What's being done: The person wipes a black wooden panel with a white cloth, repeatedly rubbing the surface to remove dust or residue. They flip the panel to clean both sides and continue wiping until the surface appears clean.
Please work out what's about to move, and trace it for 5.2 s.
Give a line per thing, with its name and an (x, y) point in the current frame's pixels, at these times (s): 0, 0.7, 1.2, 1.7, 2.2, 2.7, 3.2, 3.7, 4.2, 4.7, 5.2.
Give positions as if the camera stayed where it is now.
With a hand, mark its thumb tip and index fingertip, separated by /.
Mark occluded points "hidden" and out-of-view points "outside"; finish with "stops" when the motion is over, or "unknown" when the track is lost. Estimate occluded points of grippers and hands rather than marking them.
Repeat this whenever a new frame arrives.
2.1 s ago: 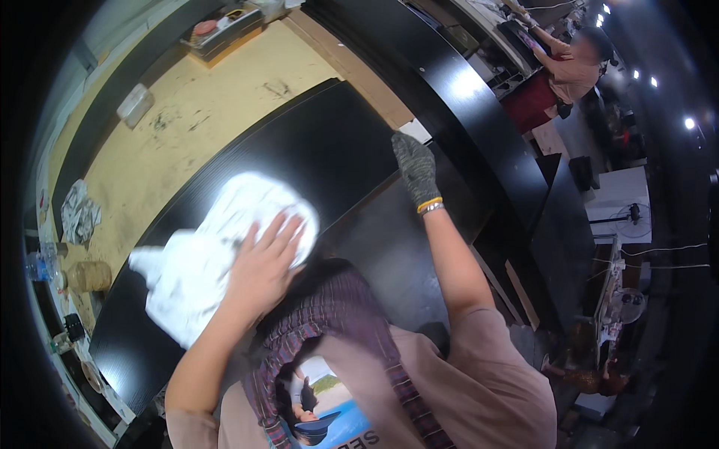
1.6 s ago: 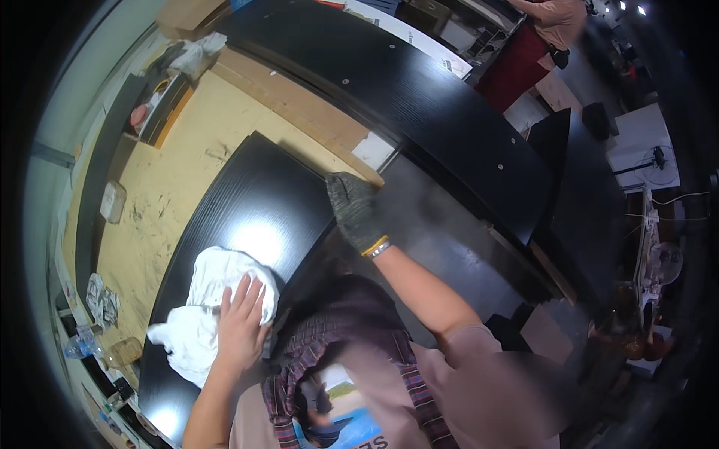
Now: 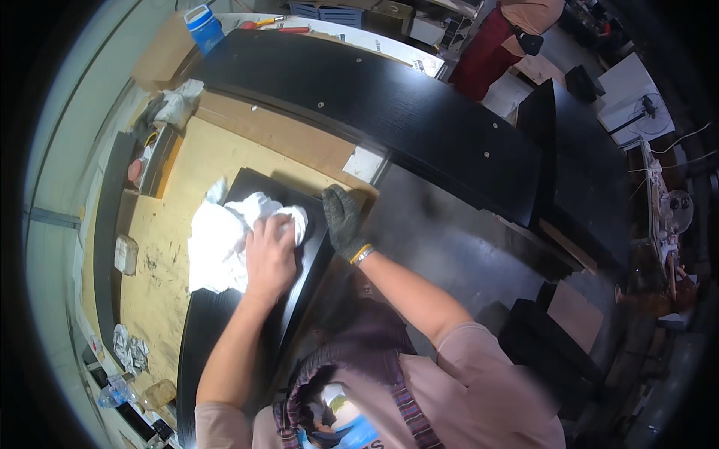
white wiping cloth: (234, 238) (220, 284) (195, 387) (206, 416) (189, 438) (185, 418) (214, 424) outside (234, 441) (220, 441) (220, 434)
black wooden panel: (247, 297) (255, 290) (261, 301) (272, 303) (275, 302) (271, 303) (269, 301) (256, 340) stops
white-capped bottle of amber liquid: (155, 395) (155, 395) (155, 395) (155, 395) (155, 395) (155, 395) (155, 395) (155, 395) (152, 396) (166, 423) (141, 413)
left hand: (282, 240)/(291, 224) (274, 297)/(272, 283) (233, 352)/(219, 352) (268, 405)/(239, 396) (192, 408)/(184, 403) (197, 392)/(193, 387) (229, 397)/(221, 390) outside (204, 443)/(201, 432) (189, 440)/(184, 427) (186, 429)/(184, 419)
right hand: (323, 198)/(325, 191) (330, 196)/(329, 187) (319, 192)/(311, 187) (333, 173)/(319, 162) (334, 168)/(322, 158) (336, 169)/(321, 156) (326, 166)/(318, 155) (180, 323)/(171, 311) (169, 409)/(140, 381) (174, 419)/(157, 413) (153, 411)/(150, 415)

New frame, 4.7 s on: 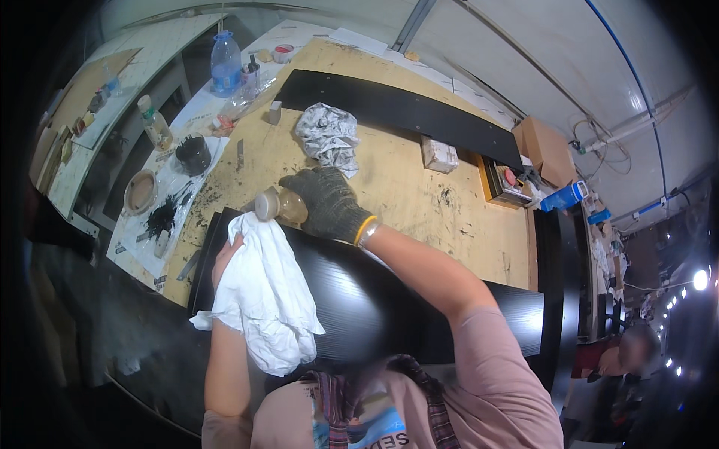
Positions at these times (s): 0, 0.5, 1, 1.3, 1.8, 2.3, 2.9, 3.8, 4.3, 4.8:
white wiping cloth: (264, 294) (275, 293) (264, 293) (290, 289) (317, 285) (333, 288) (307, 283) (339, 371) (348, 356) (351, 361)
black wooden panel: (365, 305) (365, 305) (365, 305) (365, 305) (380, 305) (381, 304) stops
white-capped bottle of amber liquid: (286, 207) (348, 187) (325, 178) (321, 185) (325, 193) stops
left hand: (238, 233)/(254, 222) (259, 230)/(268, 225) (231, 244)/(243, 235) (335, 286)/(338, 272) (381, 289)/(376, 263) (386, 287)/(377, 266) (370, 267)/(367, 259) (334, 365)/(337, 361) (369, 374)/(378, 368) (363, 371)/(373, 367)
right hand: (290, 220)/(287, 184) (325, 198)/(316, 187) (313, 202)/(316, 161) (320, 209)/(332, 164) (468, 272)/(466, 271) (461, 265)/(462, 278) (465, 265)/(464, 277) (470, 270)/(467, 265) stops

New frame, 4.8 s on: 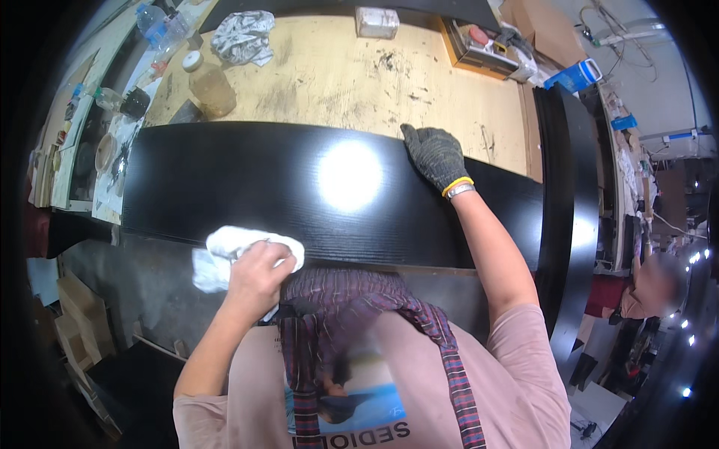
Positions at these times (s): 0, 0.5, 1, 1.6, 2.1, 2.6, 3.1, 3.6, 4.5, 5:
white wiping cloth: (242, 254) (197, 242) (223, 212) (217, 195) (160, 211) (177, 213) (217, 228) (221, 204) (436, 178) (448, 174)
black wooden panel: (343, 194) (325, 195) (331, 199) (331, 200) (319, 202) (325, 196) (330, 197) (380, 207) (424, 207) (440, 202)
left hand: (261, 267)/(268, 262) (257, 239)/(258, 233) (246, 183)/(241, 168) (255, 173)/(245, 144) (158, 155)/(150, 145) (189, 193)/(181, 169) (236, 259)/(237, 233) (266, 200)/(272, 172) (480, 196)/(490, 180) (482, 191)/(493, 175)
right hand: (407, 137)/(411, 135) (331, 135)/(350, 144) (325, 136)/(345, 150) (330, 140)/(339, 147) (327, 136)/(348, 154) (334, 134)/(348, 145) (339, 136)/(346, 141) (490, 185)/(511, 177) (522, 226)/(516, 234) (520, 224)/(512, 232)

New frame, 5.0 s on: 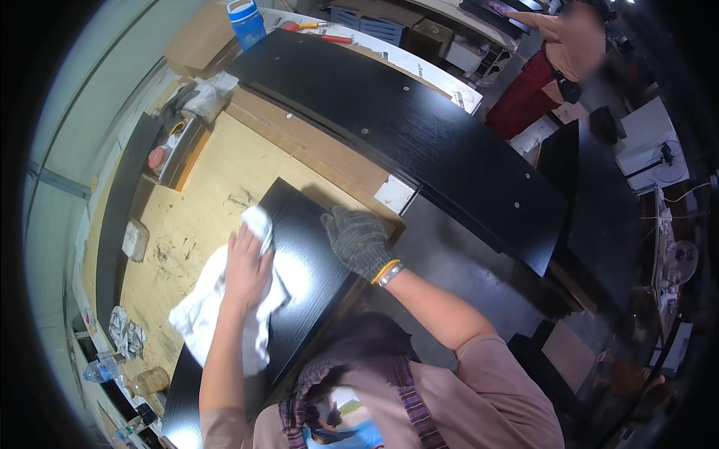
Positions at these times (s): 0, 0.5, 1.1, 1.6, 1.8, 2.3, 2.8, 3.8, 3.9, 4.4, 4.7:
white wiping cloth: (230, 294) (267, 276) (206, 389) (212, 393) (209, 403) (213, 405) (196, 424) (186, 424) stops
black wooden panel: (258, 303) (258, 324) (262, 310) (254, 327) (287, 279) (287, 279) (207, 410) (205, 421) stops
small gray sanding block: hidden hidden hidden hidden hidden outside (198, 447) outside outside (163, 431) (172, 435)
left hand: (268, 252)/(260, 227) (344, 303)/(331, 269) (230, 366)/(209, 351) (247, 368)/(229, 357) (238, 378)/(218, 367) outside (203, 448)/(196, 448) outside outside (171, 433)/(163, 430) (178, 437)/(170, 433)
right hand: (323, 218)/(336, 224) (328, 225)/(337, 221) (277, 185)/(289, 176) (273, 185)/(270, 174) (229, 288)/(215, 259) (207, 390)/(193, 391) (204, 427)/(179, 413) (180, 422)/(163, 409) stops

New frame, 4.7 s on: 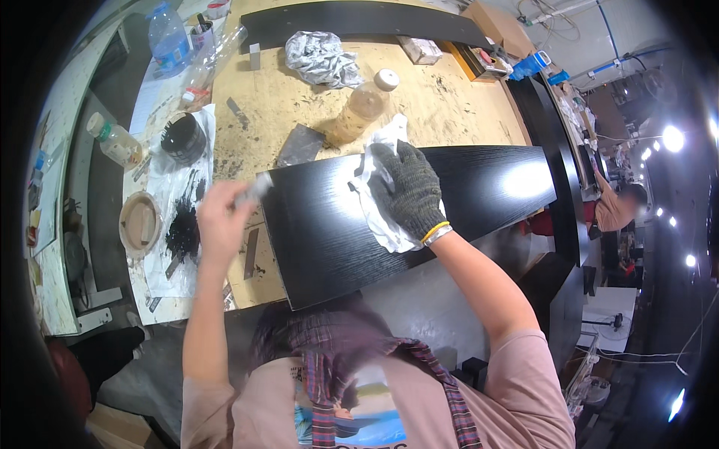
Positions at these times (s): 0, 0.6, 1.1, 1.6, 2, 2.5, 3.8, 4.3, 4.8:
white wiping cloth: (386, 189) (387, 185) (384, 183) (386, 183) (383, 184) (395, 154) (398, 193) (395, 192) (348, 241)
black wooden panel: (399, 213) (395, 213) (395, 211) (393, 208) (391, 208) (410, 204) stops
white-capped bottle of amber liquid: (362, 109) (362, 109) (362, 109) (362, 109) (362, 109) (360, 113) (308, 76) stops
small gray sanding block: (255, 191) (261, 221) (283, 311) (275, 320) (287, 316) (229, 310) (257, 235) (254, 227) (315, 195)
left hand: (251, 204)/(248, 185) (256, 248)/(253, 226) (277, 321)/(277, 301) (268, 327)/(269, 310) (274, 326)/(277, 310) (234, 324)/(219, 304) (257, 248)/(246, 229) (249, 247)/(243, 226) (305, 217)/(307, 185)
right hand: (379, 177)/(382, 149) (379, 179)/(379, 148) (378, 177)/(380, 147) (379, 175)/(383, 145) (378, 174)/(382, 146) (378, 116)/(406, 87) (391, 160)/(387, 141) (391, 164)/(392, 144) (364, 207)/(346, 197)

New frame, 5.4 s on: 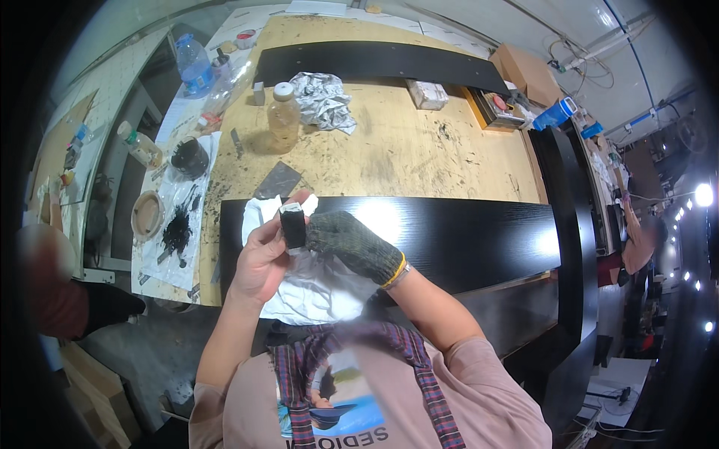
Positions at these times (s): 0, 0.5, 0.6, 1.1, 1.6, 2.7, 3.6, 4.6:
white wiping cloth: (309, 275) (314, 271) (308, 269) (199, 260) (236, 273) (189, 266) (164, 271) hidden
small gray sanding block: (293, 227) (338, 197) (360, 180) (346, 174) (339, 176) (229, 190) (389, 189) (476, 175)
left hand: (283, 241)/(298, 213) (313, 278)/(313, 236) (312, 277)/(314, 238) (186, 265)/(175, 242) (213, 293)/(203, 275) (160, 262)/(160, 247) (133, 266)/(138, 249) (472, 216)/(470, 199)
right hand: (314, 242)/(298, 234) (339, 208)/(332, 201) (350, 190)/(350, 191) (337, 185)/(346, 177) (335, 185)/(341, 174) (238, 204)/(238, 189) (379, 186)/(380, 194) (472, 178)/(472, 185)

